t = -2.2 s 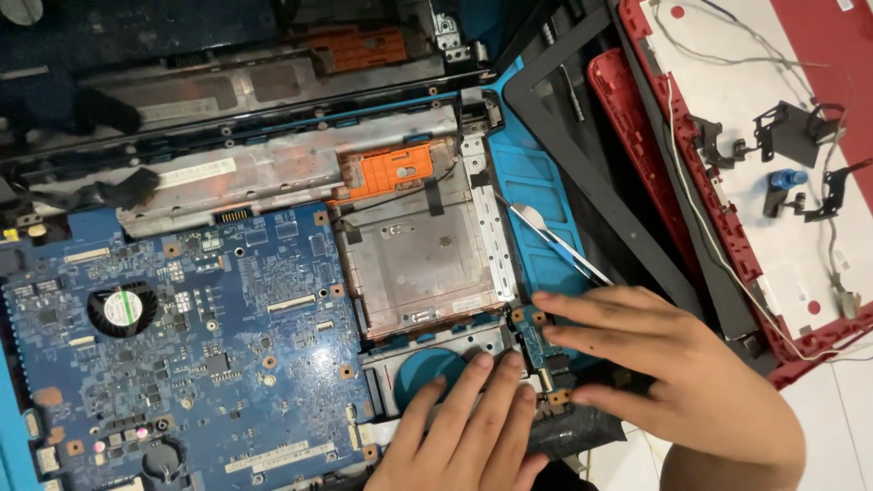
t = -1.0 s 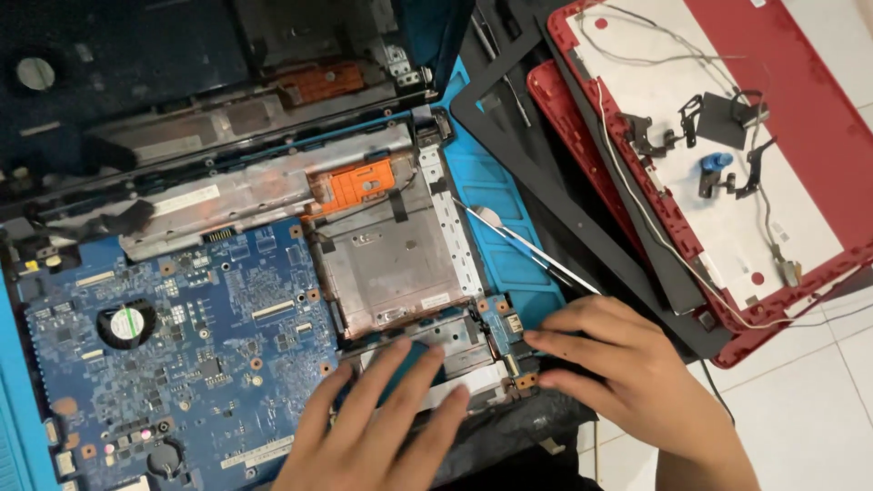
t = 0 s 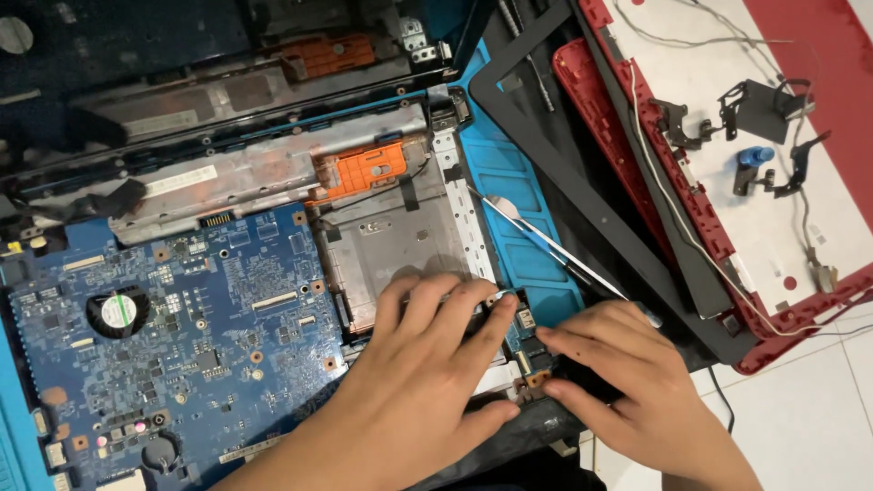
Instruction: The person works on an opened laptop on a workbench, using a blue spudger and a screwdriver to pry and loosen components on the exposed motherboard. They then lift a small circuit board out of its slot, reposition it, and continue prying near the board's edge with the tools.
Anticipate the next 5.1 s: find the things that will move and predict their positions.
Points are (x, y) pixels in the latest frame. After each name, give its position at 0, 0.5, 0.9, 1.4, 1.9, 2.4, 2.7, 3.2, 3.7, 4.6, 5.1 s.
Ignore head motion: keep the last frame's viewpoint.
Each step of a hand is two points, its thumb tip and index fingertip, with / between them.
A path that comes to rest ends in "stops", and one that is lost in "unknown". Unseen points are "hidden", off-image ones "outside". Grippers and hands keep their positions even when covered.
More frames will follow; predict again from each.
small blue USB circuit board: (525, 342) (523, 341) (521, 341) (519, 345) (539, 347) (542, 345) (542, 346) (544, 343) (552, 339) (537, 343) (542, 344)
left hand: (514, 418)/(506, 307) (506, 400)/(503, 318) (507, 396)/(505, 323) (495, 336)/(509, 296) (500, 396)/(517, 357) (543, 467)/(530, 377) (549, 463)/(531, 376) (553, 457)/(538, 372) (550, 466)/(541, 378) (537, 442)/(551, 384) (519, 401)/(510, 356)
right hand: (544, 388)/(541, 333) (546, 379)/(541, 342) (541, 382)/(537, 342) (533, 369)/(537, 320) (555, 349)/(561, 310) (555, 350)/(561, 312) (554, 349)/(560, 313) (556, 344)/(563, 311) (565, 342)/(570, 305) (555, 352)/(558, 318) (558, 347)/(567, 325)

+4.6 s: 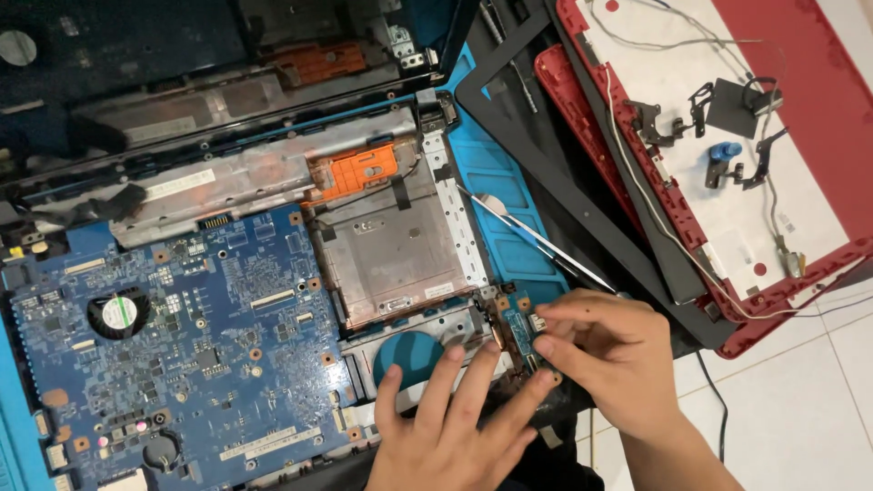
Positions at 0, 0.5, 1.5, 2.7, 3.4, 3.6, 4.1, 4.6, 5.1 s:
left hand: (529, 435)/(539, 376) (509, 394)/(498, 350) (502, 396)/(494, 371) (493, 394)/(491, 371) (495, 395)/(493, 369) (496, 395)/(494, 368) (494, 396)/(491, 368) stops
right hand: (543, 345)/(545, 311) (545, 340)/(553, 318) (524, 337)/(540, 334) (534, 329)/(548, 329) (531, 334)/(545, 332) (527, 331)/(541, 329) (540, 326)/(553, 322) (530, 329)/(544, 324) (535, 329)/(547, 328)

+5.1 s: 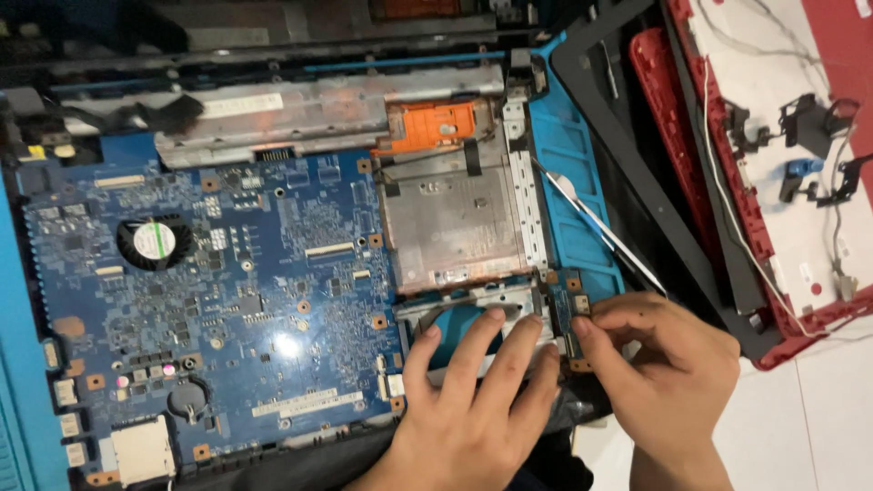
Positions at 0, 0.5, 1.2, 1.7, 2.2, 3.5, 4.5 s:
left hand: (540, 385)/(543, 350) (540, 390)/(543, 352) (554, 390)/(544, 346) (552, 375)/(539, 335) (543, 365)/(544, 331) (550, 360)/(544, 334) (549, 359)/(542, 332)
right hand: (583, 316)/(598, 316) (580, 316)/(598, 315) (584, 320)/(601, 319) (588, 322)/(605, 321) (575, 316)/(598, 317) (587, 345)/(597, 337) (568, 336)/(596, 302)

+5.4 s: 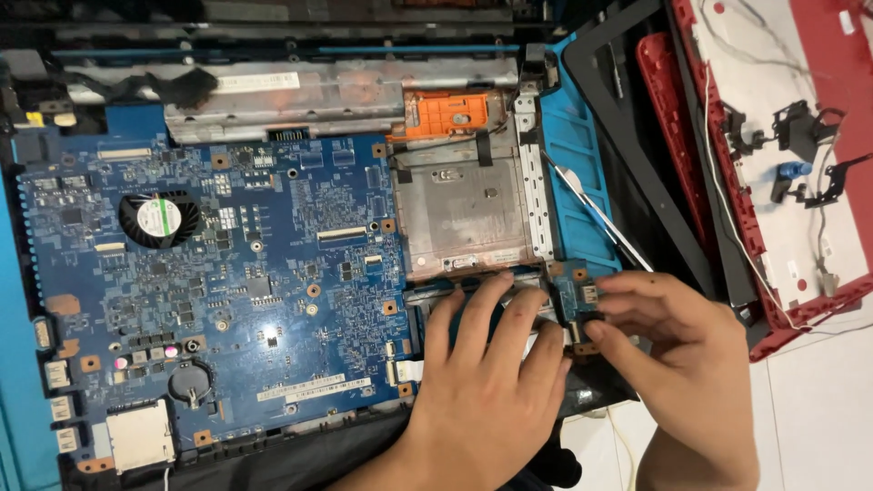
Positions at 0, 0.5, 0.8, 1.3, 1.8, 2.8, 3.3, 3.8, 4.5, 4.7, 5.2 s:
left hand: (560, 368)/(550, 331) (551, 362)/(550, 330) (550, 366)/(549, 332) (557, 367)/(556, 328) (560, 369)/(563, 330) (561, 361)/(563, 333) (561, 360)/(566, 329) (562, 359)/(563, 330) (559, 362)/(557, 339) (560, 361)/(556, 337) (556, 368)/(567, 339)
right hand: (595, 333)/(604, 287) (575, 361)/(596, 293) (568, 351)/(590, 294) (590, 346)/(609, 301) (587, 339)/(604, 302) (571, 346)/(592, 304) (577, 338)/(593, 299) (583, 328)/(596, 301) (582, 336)/(598, 316) (579, 337)/(595, 317) (594, 341)/(602, 313)

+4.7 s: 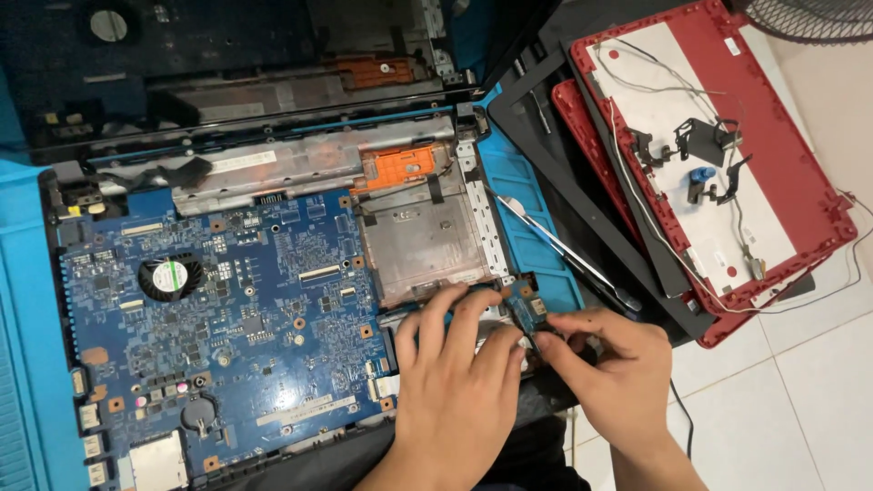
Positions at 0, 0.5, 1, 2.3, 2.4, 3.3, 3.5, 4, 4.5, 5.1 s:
left hand: (517, 358)/(510, 337) (515, 365)/(519, 337) (519, 361)/(513, 333) (520, 360)/(515, 330) (519, 360)/(514, 330) (517, 362)/(511, 328) (517, 360)/(512, 328) (522, 361)/(513, 328) (518, 370)/(516, 335) (531, 382)/(521, 334)

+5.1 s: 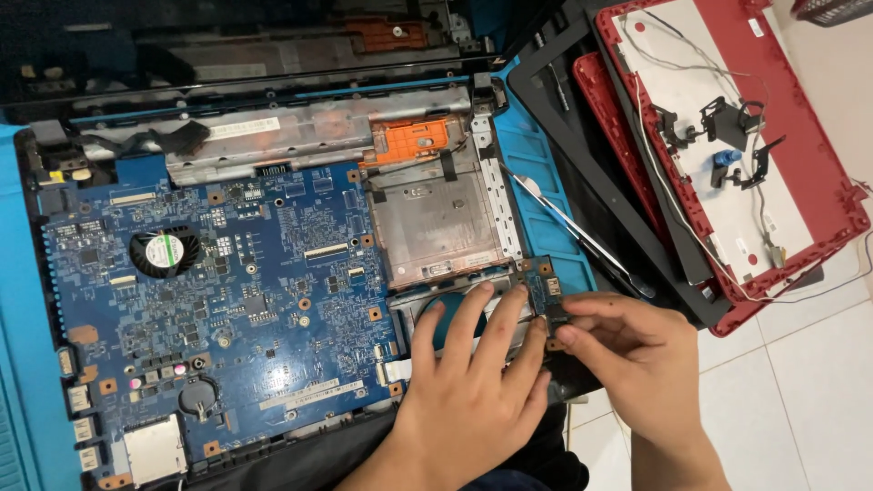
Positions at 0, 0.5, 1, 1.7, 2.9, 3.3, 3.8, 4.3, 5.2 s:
left hand: (542, 377)/(533, 328) (540, 379)/(529, 328) (539, 377)/(522, 323) (537, 376)/(525, 308) (531, 376)/(531, 310) (531, 366)/(529, 309) (535, 372)/(532, 311) (522, 363)/(531, 311) (514, 414)/(517, 341)
right hand: (567, 333)/(569, 303) (570, 331)/(574, 302) (562, 357)/(555, 283) (560, 345)/(556, 281) (549, 343)/(556, 291) (546, 344)/(551, 289) (554, 338)/(562, 280) (571, 337)/(568, 290) (555, 346)/(551, 308)

